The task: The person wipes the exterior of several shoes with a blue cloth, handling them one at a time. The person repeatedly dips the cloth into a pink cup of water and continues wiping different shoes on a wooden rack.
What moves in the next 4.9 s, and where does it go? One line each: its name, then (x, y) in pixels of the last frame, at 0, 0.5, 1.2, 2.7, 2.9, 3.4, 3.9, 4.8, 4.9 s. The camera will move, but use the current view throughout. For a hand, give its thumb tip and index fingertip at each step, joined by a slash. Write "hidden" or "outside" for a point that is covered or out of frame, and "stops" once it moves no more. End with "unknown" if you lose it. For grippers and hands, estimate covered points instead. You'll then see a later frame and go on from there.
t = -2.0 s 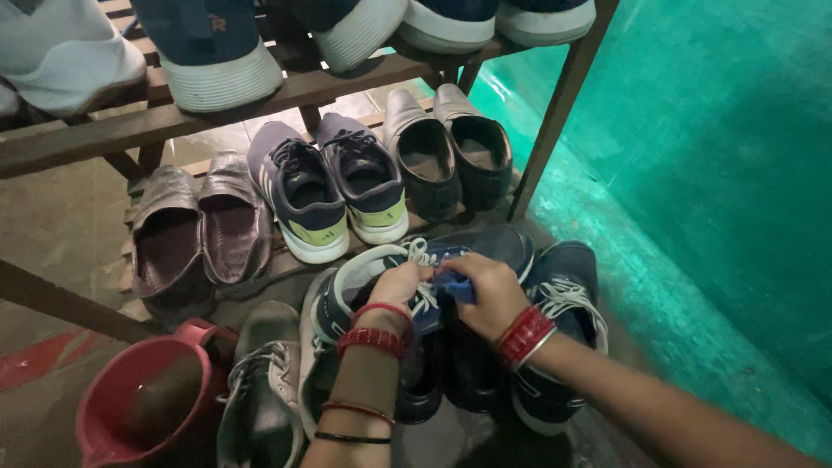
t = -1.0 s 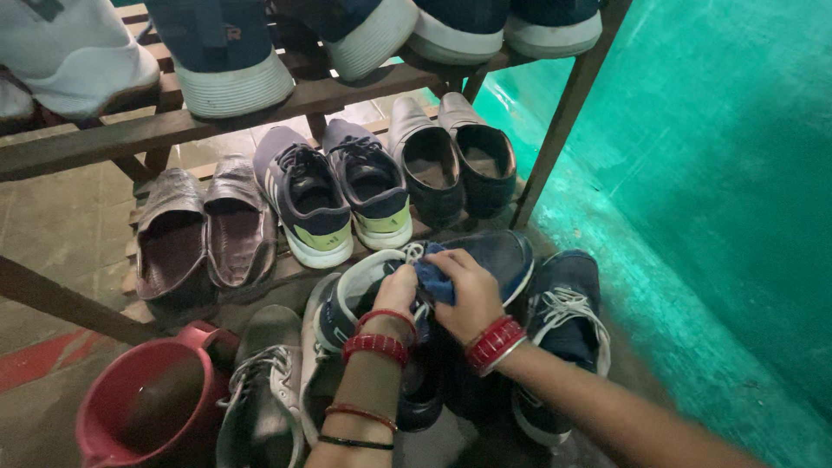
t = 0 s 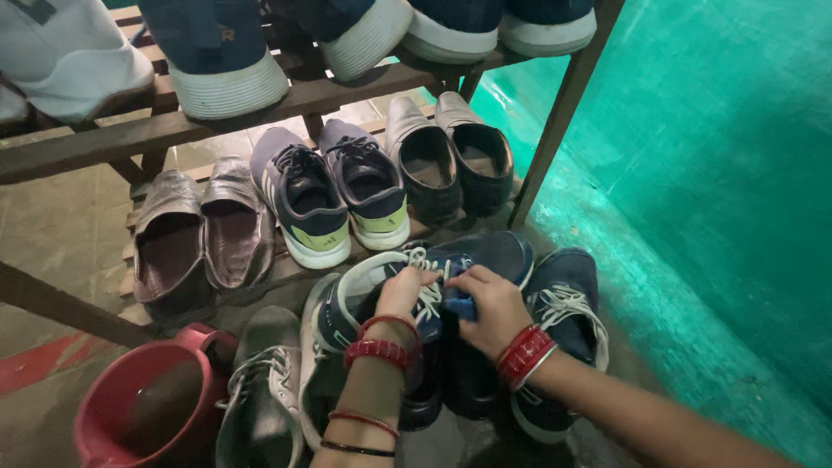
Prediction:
navy sneaker with white laces: (426, 279) (434, 283) (428, 281) (375, 293) (387, 290) (534, 258) (626, 260) (742, 320) (741, 316)
blue cloth: (458, 299) (412, 287) (554, 225) (411, 291) (427, 286) (500, 249) (565, 273) (663, 336) (667, 333)
left hand: (431, 270)/(437, 274) (384, 237)/(418, 248) (420, 284)/(437, 288) (403, 311)/(411, 310) (394, 289)/(412, 295) (454, 255)/(486, 241) (450, 267)/(510, 253) (625, 330)/(667, 318) (678, 335)/(670, 343)
right hand: (465, 312)/(452, 284) (429, 319)/(400, 278) (557, 220)/(553, 193) (432, 316)/(403, 276) (452, 306)/(424, 266) (499, 276)/(504, 225) (532, 318)/(546, 226) (692, 339)/(650, 311) (682, 331)/(642, 297)

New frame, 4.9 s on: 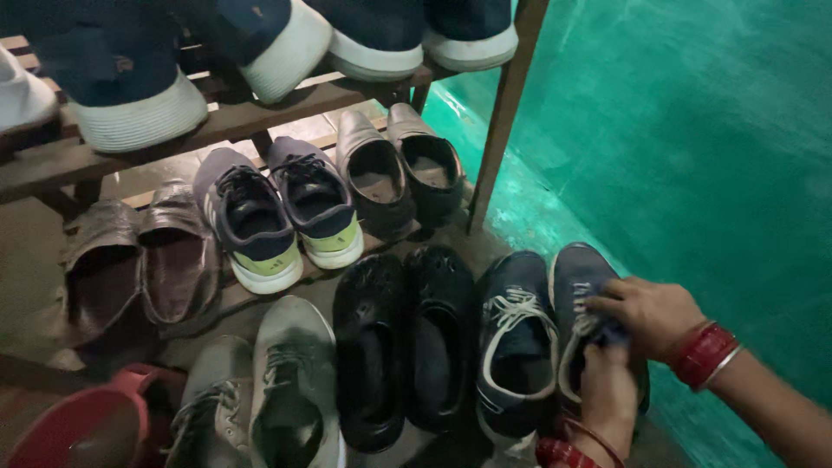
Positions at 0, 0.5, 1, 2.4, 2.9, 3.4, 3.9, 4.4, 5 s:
navy sneaker with white laces: (585, 322) (623, 334) (671, 363) hidden hidden hidden hidden hidden hidden
blue cloth: (607, 331) (594, 344) (578, 332) (555, 368) (600, 302) (592, 191) hidden hidden hidden
left hand: (618, 332)/(616, 340) (592, 393)/(573, 331) (573, 381)/(562, 327) (546, 400)/(542, 344) (584, 325)/(555, 298) (707, 364)/(599, 126) unknown
right hand: (620, 328)/(582, 298) (600, 353)/(586, 313) (580, 335)/(577, 310) (561, 395)/(575, 357) (586, 311)/(620, 286) (598, 213)/(599, 172) unknown

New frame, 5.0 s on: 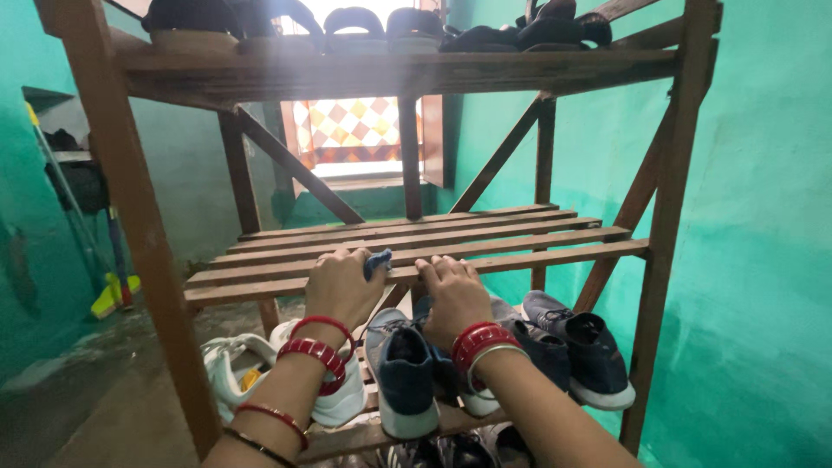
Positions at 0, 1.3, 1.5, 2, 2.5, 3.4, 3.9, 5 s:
blue cloth: (376, 263) hidden hidden (270, 272) (411, 265) (415, 249) (493, 247) (510, 235)
left hand: (383, 265)/(369, 266) (368, 262)/(368, 261) (425, 258)/(422, 254) (271, 285)/(267, 278) (412, 251)/(406, 243) (405, 248)/(381, 242) (392, 249)/(377, 243) (383, 250)/(379, 251)
right hand: (435, 306)/(423, 260) (420, 315)/(427, 251) (411, 313)/(428, 251) (423, 312)/(430, 251) (417, 299)/(428, 252) (408, 253)/(404, 235) (508, 245)/(503, 248) (546, 254)/(513, 240)

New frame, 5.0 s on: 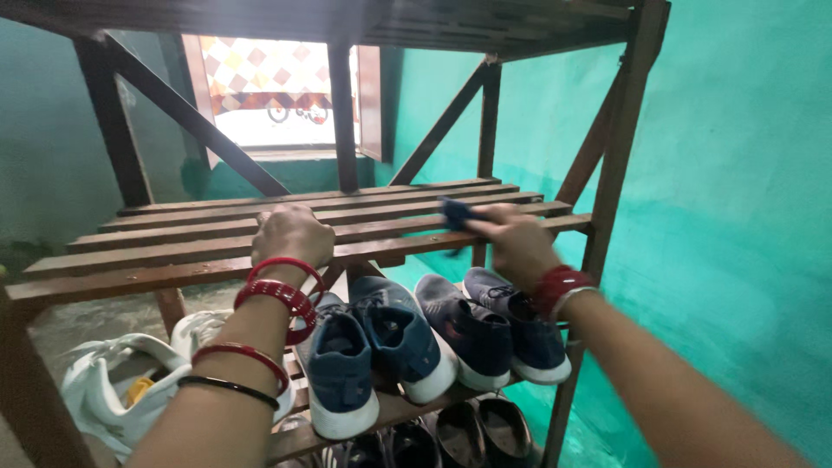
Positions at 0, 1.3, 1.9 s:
blue cloth: (460, 217) (523, 216) (360, 219)
left hand: (312, 230)/(307, 231) (306, 229)/(300, 231) (296, 180)/(278, 182)
right hand: (497, 239)/(463, 222) (541, 238)/(530, 214) (360, 180)/(345, 152)

